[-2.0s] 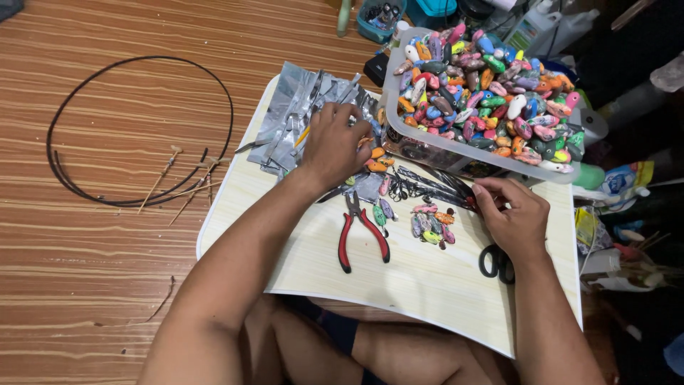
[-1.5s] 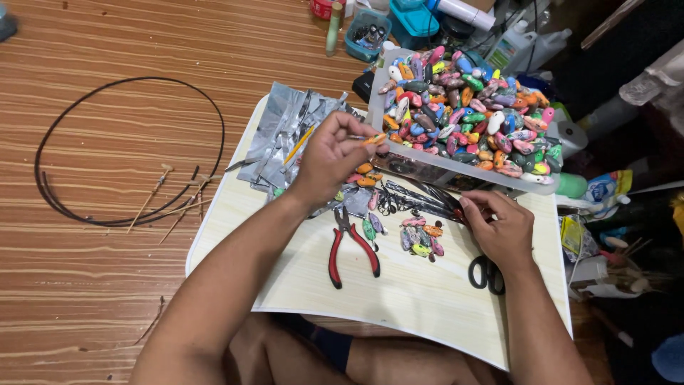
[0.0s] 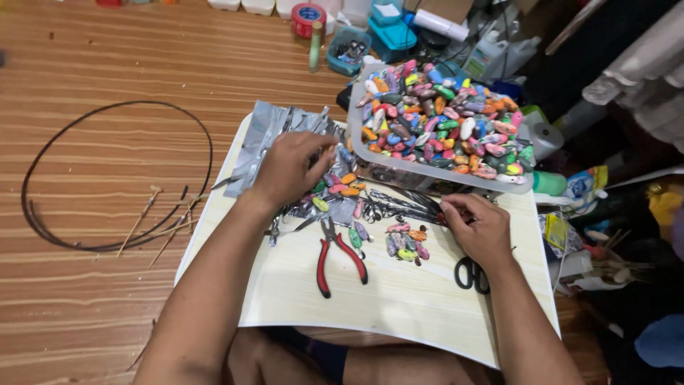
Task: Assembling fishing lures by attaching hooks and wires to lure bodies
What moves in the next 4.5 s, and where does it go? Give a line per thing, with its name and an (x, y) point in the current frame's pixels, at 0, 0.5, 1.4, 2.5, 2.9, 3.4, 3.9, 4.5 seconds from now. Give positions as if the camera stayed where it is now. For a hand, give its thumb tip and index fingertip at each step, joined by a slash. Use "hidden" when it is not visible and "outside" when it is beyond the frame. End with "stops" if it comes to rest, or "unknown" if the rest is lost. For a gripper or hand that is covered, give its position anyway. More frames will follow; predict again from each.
left hand: (332, 156)/(337, 142) (341, 179)/(341, 171) (370, 189)/(382, 165) stops
right hand: (442, 206)/(441, 200) (447, 205)/(445, 200) (450, 194)/(455, 181) (474, 184)/(520, 165) (483, 182)/(513, 162) stops

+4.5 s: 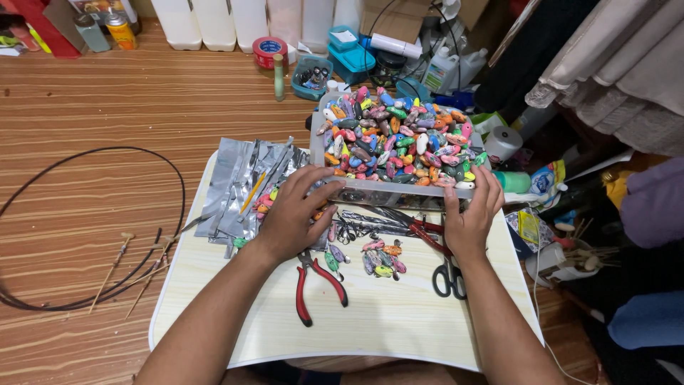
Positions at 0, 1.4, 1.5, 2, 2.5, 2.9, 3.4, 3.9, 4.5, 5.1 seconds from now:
pink lure body: hidden hidden hidden hidden hidden hidden hidden (352, 224) (361, 228) (369, 232)
left hand: (335, 206)/(345, 182) (335, 209)/(345, 183) (335, 209)/(344, 182) (338, 208)/(347, 184) (342, 203)/(343, 186) (373, 149)/(368, 115) (364, 129)/(373, 118) (345, 229)/(356, 217) (357, 236)/(357, 205) (358, 243)/(363, 227)
right hand: (447, 188)/(470, 166) (453, 191)/(474, 171) (451, 190)/(473, 171) (444, 191)/(468, 171) (438, 195)/(462, 175) (438, 197)/(458, 176) (433, 197)/(458, 176) (439, 191)/(466, 171) (368, 243)/(376, 213) (374, 240)/(375, 224)

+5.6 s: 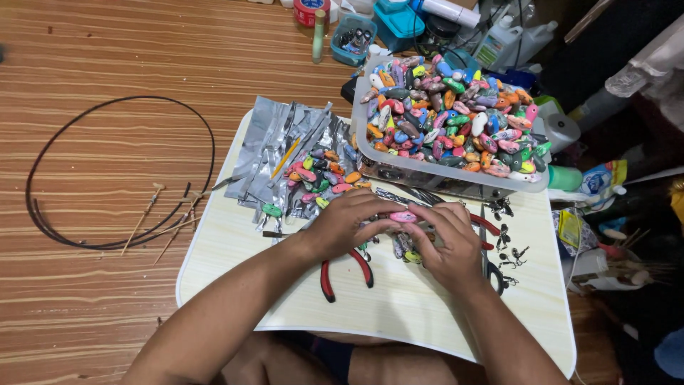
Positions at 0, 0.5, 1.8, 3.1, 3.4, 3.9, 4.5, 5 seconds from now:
pink lure body: (403, 217) (400, 220) (398, 219) (398, 208) (396, 208) (395, 211) (385, 192) (390, 191)
left hand: (394, 225)/(403, 207) (391, 224)/(398, 213) (389, 226)/(397, 211) (394, 218)/(399, 196) (393, 216)/(398, 200) (387, 205)/(393, 193) (383, 200)/(385, 177) (389, 208)/(391, 171)
right hand: (407, 225)/(412, 205) (407, 226)/(408, 216) (408, 225)/(409, 219) (404, 218)/(410, 209) (404, 217)/(410, 214) (400, 222)/(411, 212) (490, 194)/(497, 185) (442, 213)/(438, 203)

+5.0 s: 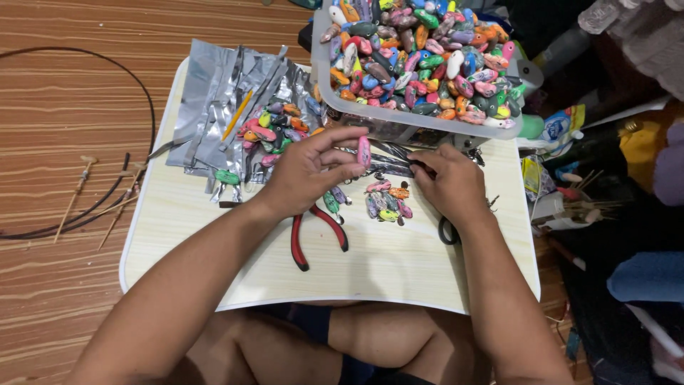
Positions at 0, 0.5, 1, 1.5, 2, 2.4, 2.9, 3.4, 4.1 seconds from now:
pink lure body: (363, 152) (367, 155) (361, 142) (359, 139) (359, 142) (360, 145) (374, 162) stops
left hand: (362, 171)/(362, 128) (366, 184)/(365, 136) (352, 142)/(361, 121) (344, 130)/(361, 116) (340, 132)/(360, 121) (340, 135)/(362, 124) (357, 152)/(378, 143) stops
right hand: (416, 172)/(411, 162) (433, 156)/(434, 150) (459, 136)/(463, 126) (388, 174)/(392, 166) stops

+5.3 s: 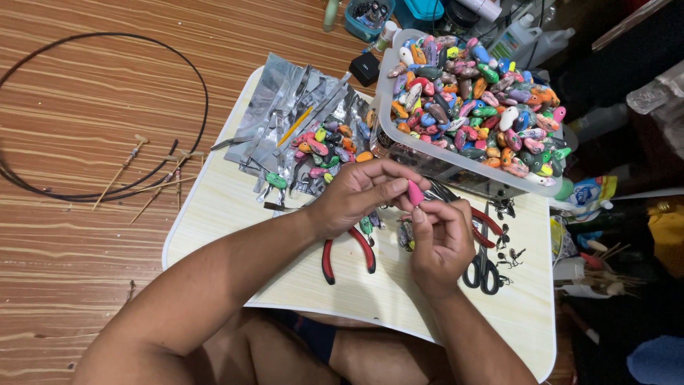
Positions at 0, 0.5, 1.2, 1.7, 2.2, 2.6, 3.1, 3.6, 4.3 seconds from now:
pink lure body: (415, 192) (416, 198) (414, 193) (404, 184) (406, 186) (390, 150) (401, 165) (411, 188) (410, 189)
thin metal hook wire: (417, 206) hidden hidden hidden hidden (402, 182) (409, 193) (412, 202) (412, 203)
left hand: (400, 181)/(419, 175) (402, 187)/(419, 183) (401, 188)/(417, 184) (407, 197)/(404, 170) (404, 198)/(405, 178) (382, 149)/(394, 129) (388, 154)/(407, 142) (399, 178)/(418, 168) (401, 181)/(417, 172)
right hand: (421, 210)/(425, 203) (419, 211)/(423, 205) (410, 204)/(413, 199) (395, 208)/(403, 198) (396, 206)/(403, 200) (409, 201)/(410, 189) (415, 203)/(417, 194) stops

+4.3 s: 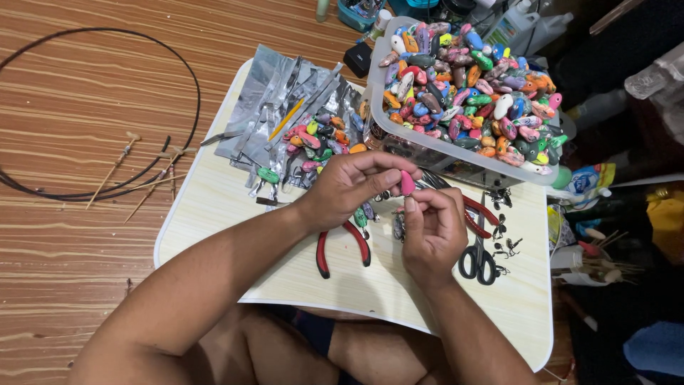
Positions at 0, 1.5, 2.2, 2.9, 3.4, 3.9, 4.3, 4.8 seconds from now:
pink lure body: (406, 183) (408, 191) (390, 163) (392, 169) (395, 176) (406, 204) (400, 198) (396, 191)
thin metal hook wire: (409, 197) hidden (389, 192) hidden hidden hidden hidden hidden
left hand: (397, 175)/(413, 165) (398, 183)/(414, 178) (397, 170)/(394, 146) (403, 181)/(387, 151) (401, 193)/(394, 171) (407, 213)/(411, 201) (402, 200)/(402, 194) (399, 194)/(404, 187)
right hand: (412, 199)/(415, 193) (409, 204)/(412, 201) (387, 200)/(392, 191) (383, 199)/(388, 195) (396, 195)/(398, 190) (416, 199)/(420, 197) (473, 196)/(485, 192) (412, 196)/(411, 185)

